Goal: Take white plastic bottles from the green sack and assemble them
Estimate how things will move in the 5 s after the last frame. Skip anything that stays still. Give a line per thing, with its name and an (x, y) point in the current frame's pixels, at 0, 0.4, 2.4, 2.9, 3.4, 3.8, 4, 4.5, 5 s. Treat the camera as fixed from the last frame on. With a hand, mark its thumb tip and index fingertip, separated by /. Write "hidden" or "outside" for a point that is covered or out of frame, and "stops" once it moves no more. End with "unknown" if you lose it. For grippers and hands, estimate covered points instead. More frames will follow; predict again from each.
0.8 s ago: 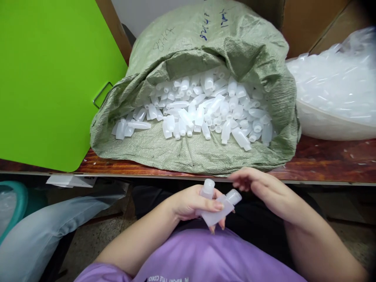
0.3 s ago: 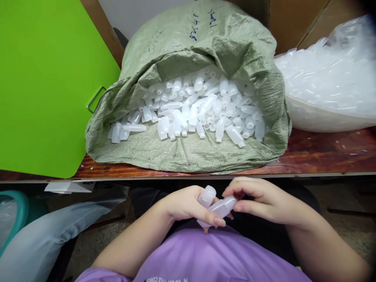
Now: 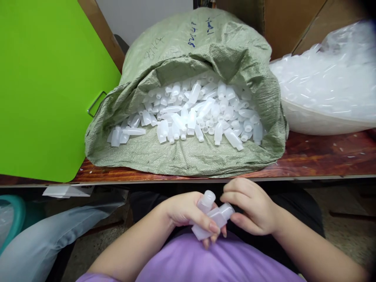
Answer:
bunch of white plastic bottles: (117, 136) (117, 136) (117, 136) (117, 136) (119, 134) (121, 132) (124, 138) (138, 143) (142, 137)
white plastic bottle: (135, 132) (135, 132) (135, 132) (135, 132) (135, 132) (133, 137) (132, 142) (146, 157) (146, 157)
left hand: (220, 235)/(226, 237) (229, 250)/(223, 245) (170, 196)/(178, 198) (132, 120)/(115, 124) unknown
right hand: (232, 223)/(221, 203) (230, 222)/(230, 220) unknown

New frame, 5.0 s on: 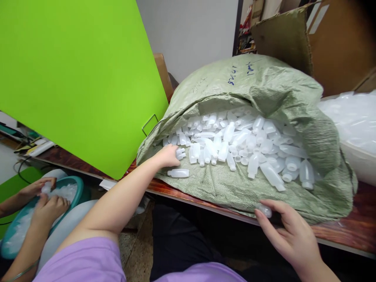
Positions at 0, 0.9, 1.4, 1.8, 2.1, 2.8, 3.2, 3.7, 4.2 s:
bunch of white plastic bottles: (180, 154) (170, 152) (242, 212) (245, 238) (252, 246) (242, 265) (242, 262) (246, 231) hidden
small translucent bottle cap: (264, 210) (272, 214) (268, 212) (279, 261) (283, 267) (258, 281) (256, 275) hidden hidden
left hand: (177, 164)/(179, 151) (171, 158)/(168, 148) (238, 215)/(245, 203) (258, 275)/(259, 246) (262, 279)/(257, 247) outside/(240, 259) outside/(239, 261) (245, 233)/(246, 232) unknown
right hand: (257, 212)/(260, 203) (266, 217)/(267, 206) (266, 220)/(262, 200) (296, 278)/(270, 264) (278, 256)/(277, 267) (260, 267)/outside (252, 277)/(249, 273) (259, 250)/(255, 241) (283, 166)/(280, 161)

